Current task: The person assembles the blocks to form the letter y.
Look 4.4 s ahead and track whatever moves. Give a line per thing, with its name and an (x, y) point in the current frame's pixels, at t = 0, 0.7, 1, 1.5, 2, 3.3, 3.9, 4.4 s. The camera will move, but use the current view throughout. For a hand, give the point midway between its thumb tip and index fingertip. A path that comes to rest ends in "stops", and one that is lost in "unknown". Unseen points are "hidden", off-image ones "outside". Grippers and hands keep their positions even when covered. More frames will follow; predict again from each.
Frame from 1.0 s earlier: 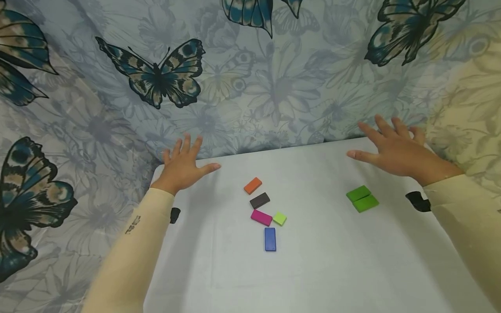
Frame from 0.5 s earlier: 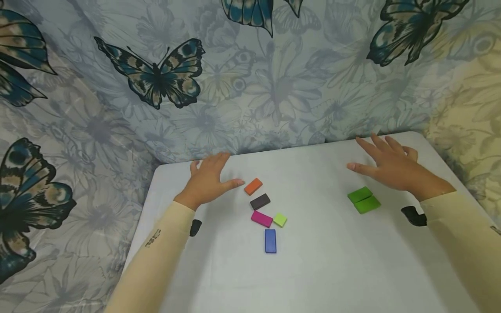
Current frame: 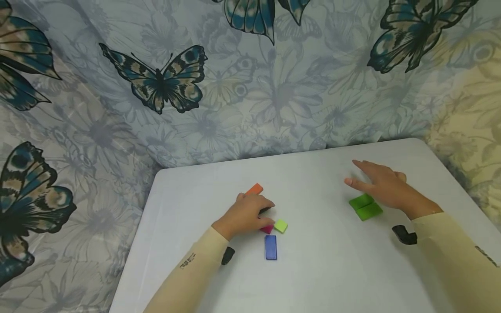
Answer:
small lime square block: (281, 226) (281, 225) (286, 226) (290, 226) (293, 226) (311, 212) stops
green rectangular block: (361, 201) (361, 201) (360, 200) (360, 197) (359, 195) (325, 190) (321, 193) (320, 194)
left hand: (280, 216) (292, 228) (296, 230) (298, 232) (298, 233) (314, 216) stops
right hand: (358, 170) (363, 184) (364, 194) (362, 196) (363, 194) (333, 191) (328, 193) (327, 194)

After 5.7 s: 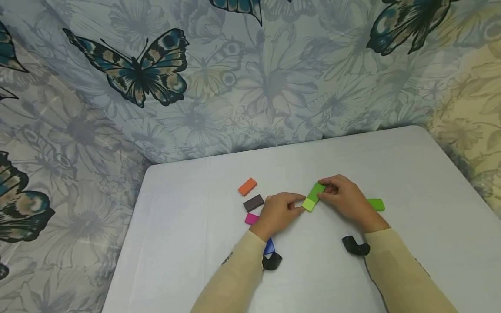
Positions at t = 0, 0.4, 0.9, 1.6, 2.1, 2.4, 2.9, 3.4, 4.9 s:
green rectangular block: (376, 204) (376, 204) (376, 204) (376, 204) (376, 204) (376, 204) (376, 204) (364, 207) (364, 205)
right hand: (326, 189) (326, 189) (326, 189) (333, 182) (346, 173) (362, 175) (377, 184) (376, 195) (379, 198)

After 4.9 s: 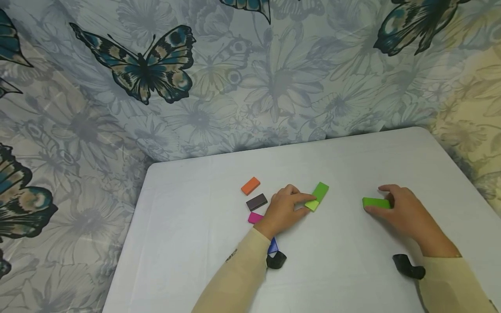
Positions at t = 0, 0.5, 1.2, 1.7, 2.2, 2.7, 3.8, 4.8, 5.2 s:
green rectangular block: (376, 203) (370, 198) (362, 191) (348, 186) (339, 182) (335, 179) (331, 175) stops
right hand: (383, 199) (377, 195) (369, 190) (356, 185) (346, 182) (344, 177) (339, 175) stops

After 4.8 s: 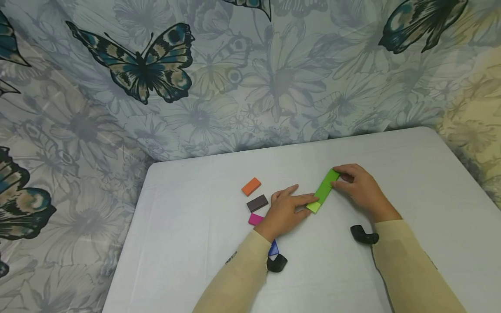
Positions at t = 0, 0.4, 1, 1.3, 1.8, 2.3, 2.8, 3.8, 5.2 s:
dark brown block: (258, 203) (258, 203) (258, 203) (258, 203) (258, 203) (258, 203) (258, 203) (260, 202) (280, 194)
right hand: (340, 176) (341, 175) (339, 177) (335, 179) (331, 184) stops

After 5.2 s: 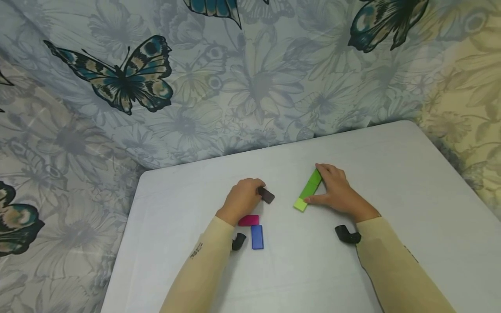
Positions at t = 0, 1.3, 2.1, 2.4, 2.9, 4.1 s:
dark brown block: (266, 195) (280, 192) (290, 190) stops
left hand: (269, 192) (286, 190) (295, 193) stops

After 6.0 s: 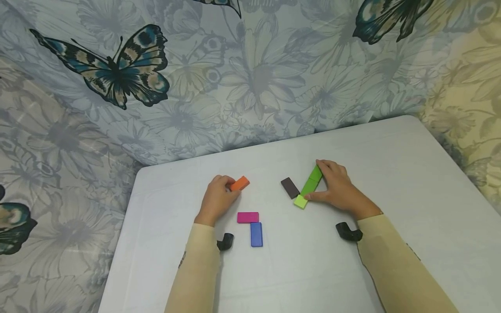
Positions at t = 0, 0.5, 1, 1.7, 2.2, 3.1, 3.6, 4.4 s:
orange block: (240, 184) (245, 185) (245, 181) (248, 180) (260, 174) (275, 168) (279, 169) (282, 170)
left hand: (244, 187) (252, 186) (251, 182) (254, 183) (267, 176) (282, 170) (288, 169) (290, 169)

